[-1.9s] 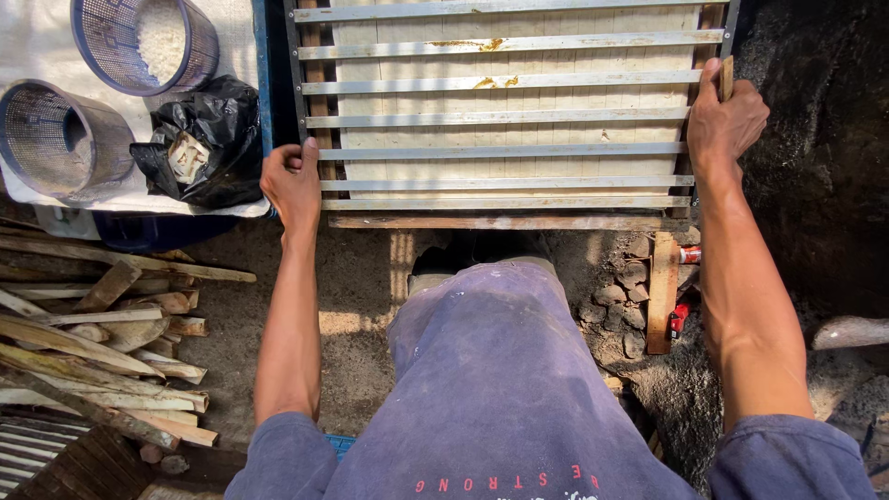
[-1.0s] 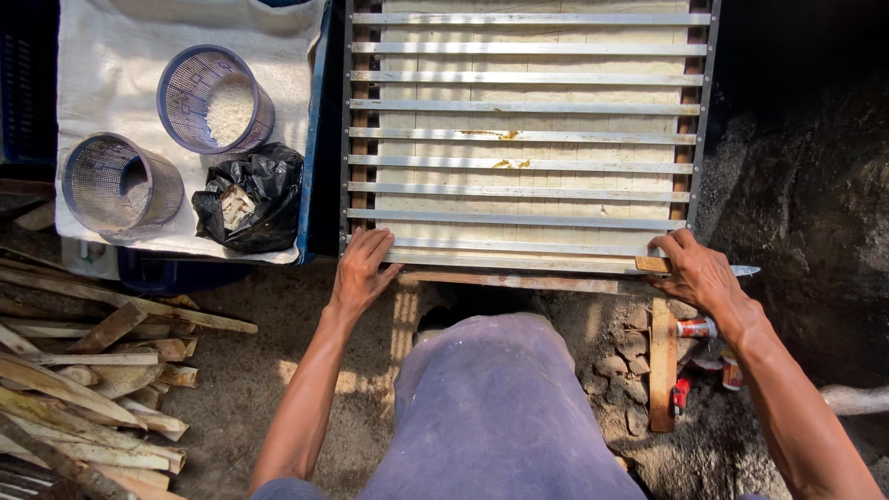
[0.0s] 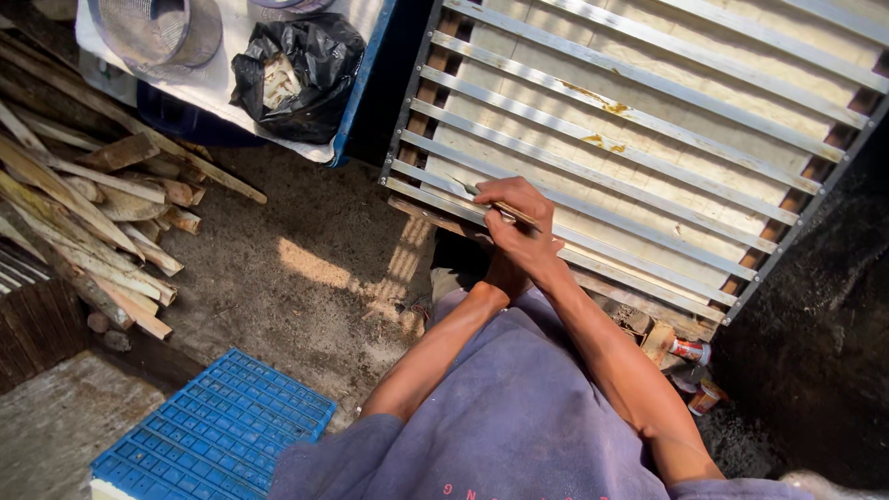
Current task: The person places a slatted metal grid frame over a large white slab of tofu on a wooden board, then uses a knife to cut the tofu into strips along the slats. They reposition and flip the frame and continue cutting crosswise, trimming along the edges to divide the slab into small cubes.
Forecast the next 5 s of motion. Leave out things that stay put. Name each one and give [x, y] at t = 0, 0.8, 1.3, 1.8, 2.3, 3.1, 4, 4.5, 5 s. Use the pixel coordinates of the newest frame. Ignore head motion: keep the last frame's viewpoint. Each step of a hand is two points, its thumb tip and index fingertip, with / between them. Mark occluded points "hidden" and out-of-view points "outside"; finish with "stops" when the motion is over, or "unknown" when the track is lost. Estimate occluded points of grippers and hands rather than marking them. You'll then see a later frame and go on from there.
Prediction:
slatted metal grid frame: [636, 83] [632, 106] [631, 110] [629, 110] [625, 113] [630, 113] [640, 123] [619, 120] [620, 125]
knife with wooden handle: [496, 206] [670, 300] [563, 216] [463, 134] [751, 236] [685, 150] [544, 18] outside [651, 46]
left hand: [548, 252]/[552, 226] [549, 269]/[555, 255] [545, 273]/[550, 259] [536, 273]/[539, 256] [548, 270]/[554, 257] [554, 275]/[556, 257] [576, 239]/[560, 171] [579, 247]/[563, 173] [575, 248]/[560, 177]
right hand: [492, 212]/[483, 201] [671, 283]/[665, 279] [561, 215]/[556, 209] [473, 145]/[469, 137] [734, 229]/[727, 225] [670, 145]/[668, 143] [538, 26]/[534, 19] [866, 151]/[853, 150] [646, 46]/[645, 39]

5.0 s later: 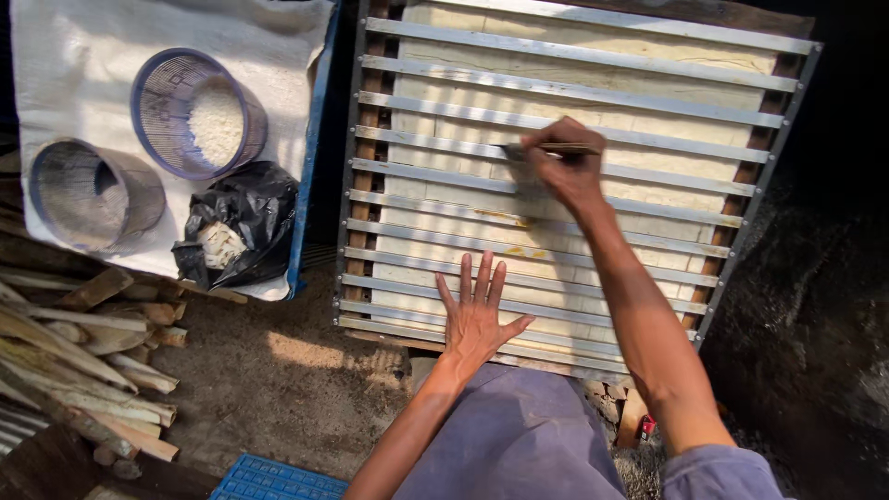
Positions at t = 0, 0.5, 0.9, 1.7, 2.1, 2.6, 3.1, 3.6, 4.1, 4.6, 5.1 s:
slatted metal grid frame: [545, 200] [552, 195] [537, 203] [542, 201] [552, 198] [533, 203] [531, 191] [537, 174] stops
knife with wooden handle: [545, 147] [490, 89] [773, 129] [719, 72] outside [849, 35] [766, 260] [735, 309] stops
left hand: [532, 321]/[500, 262] [533, 317]/[499, 258] [532, 321]/[500, 265] [530, 320]/[498, 265] [529, 317]/[495, 261] [527, 322]/[496, 268] [365, 274]/[338, 257] [329, 247]/[332, 244] [332, 255]/[335, 252] stops
right hand: [541, 147]/[537, 144] [487, 94]/[474, 93] [728, 127]/[724, 121] [689, 80]/[681, 75] outside/[493, 3] [793, 44]/[783, 40] [766, 250]/[753, 249] [710, 280]/[707, 300] [706, 281]/[704, 303] stops

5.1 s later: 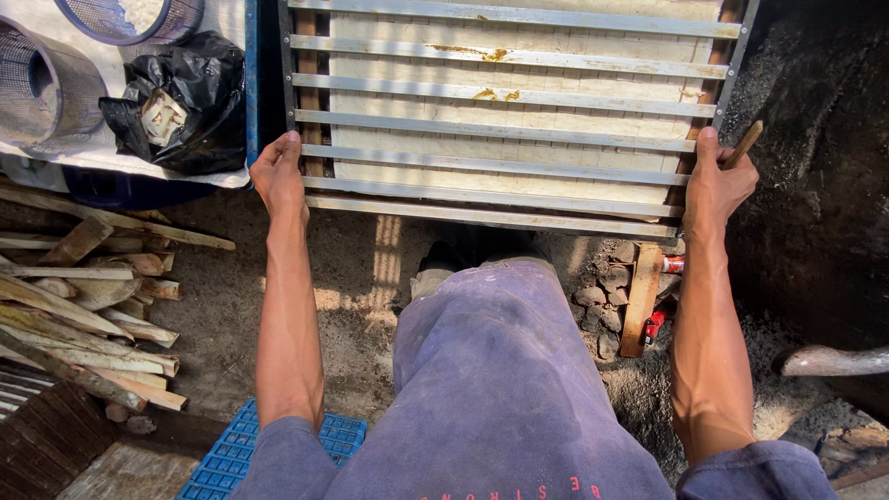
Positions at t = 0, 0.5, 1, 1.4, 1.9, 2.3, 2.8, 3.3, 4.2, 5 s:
slatted metal grid frame: [511, 28] [512, 26] [517, 35] [515, 43] [517, 42] [510, 52] [518, 45] [517, 57] stops
knife with wooden handle: [736, 154] [503, 183] [384, 196] [704, 228] [354, 157] [710, 186] [353, 121] [681, 148] [555, 83] [606, 33]
left hand: [294, 134]/[297, 133] [452, 224]/[414, 195] [469, 229]/[447, 210] [476, 227]/[455, 214] [458, 234]/[442, 211] [478, 234]/[463, 222] [461, 229]/[450, 216] [479, 232]/[463, 220] [478, 230]/[460, 194] [488, 232]/[458, 190]
right hand: [706, 128]/[706, 156] [507, 182]/[498, 175] [387, 196]/[381, 193] [681, 217]/[672, 212] [349, 157]/[342, 152] [677, 184]/[666, 179] [359, 124]/[353, 119] [668, 141]/[663, 145] [550, 80]/[543, 78] [594, 39]/[589, 43]

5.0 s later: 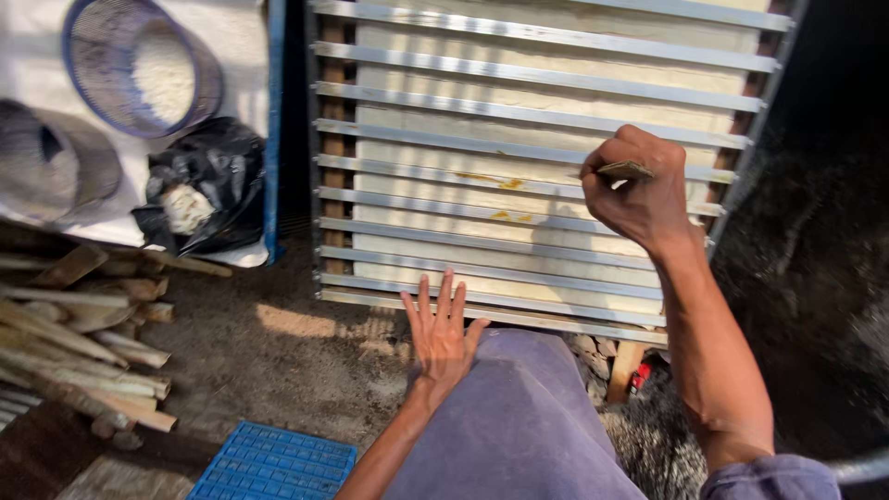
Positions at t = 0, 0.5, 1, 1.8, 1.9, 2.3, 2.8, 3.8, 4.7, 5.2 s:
slatted metal grid frame: [526, 161] [526, 170] [533, 160] [536, 158] [538, 157] [517, 170] [543, 155] [540, 163] [535, 131] [518, 156]
knife with wooden handle: [611, 172] [589, 157] [426, 84] [451, 30] [384, 40] [833, 79] outside outside [628, 171] [706, 254]
left hand: [491, 319]/[464, 279] [517, 332]/[492, 251] [515, 324]/[489, 246] [515, 324]/[488, 244] [511, 326]/[485, 246] [516, 336]/[485, 254] [538, 265]/[501, 190] [543, 261]/[500, 192] [390, 186]/[359, 161] [308, 194]/[310, 195]
right hand: [600, 174]/[595, 179] [578, 159]/[572, 152] [428, 88]/[418, 81] [446, 38]/[433, 31] [396, 46]/[386, 39] [780, 86]/[770, 84] outside outside [770, 83]/[768, 96] [685, 236]/[684, 248]

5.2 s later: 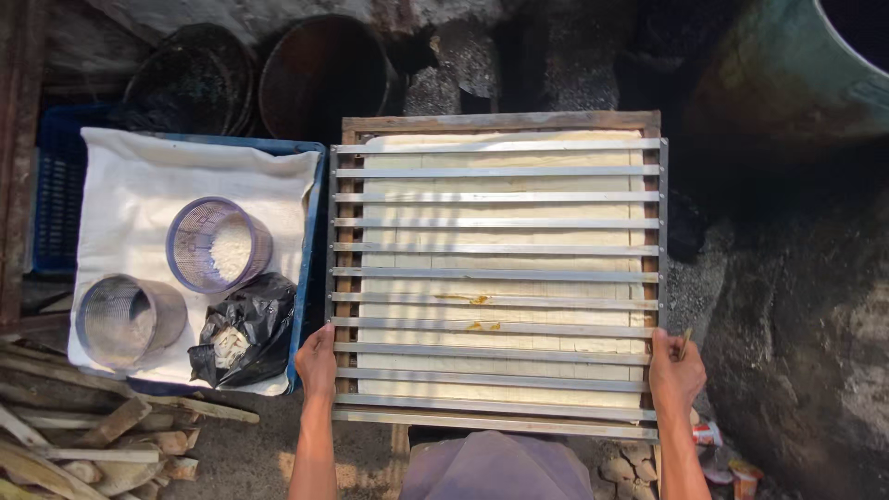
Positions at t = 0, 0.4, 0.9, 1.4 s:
knife with wooden handle: [683, 349] [686, 351] [690, 350] [635, 236]
left hand: [328, 328]/[330, 330] [328, 331]/[330, 333] [332, 327]/[333, 330] [484, 344]/[436, 291]
right hand: [658, 333]/[664, 345] [659, 332]/[665, 346] [662, 330]/[669, 344] [638, 232]/[624, 220]

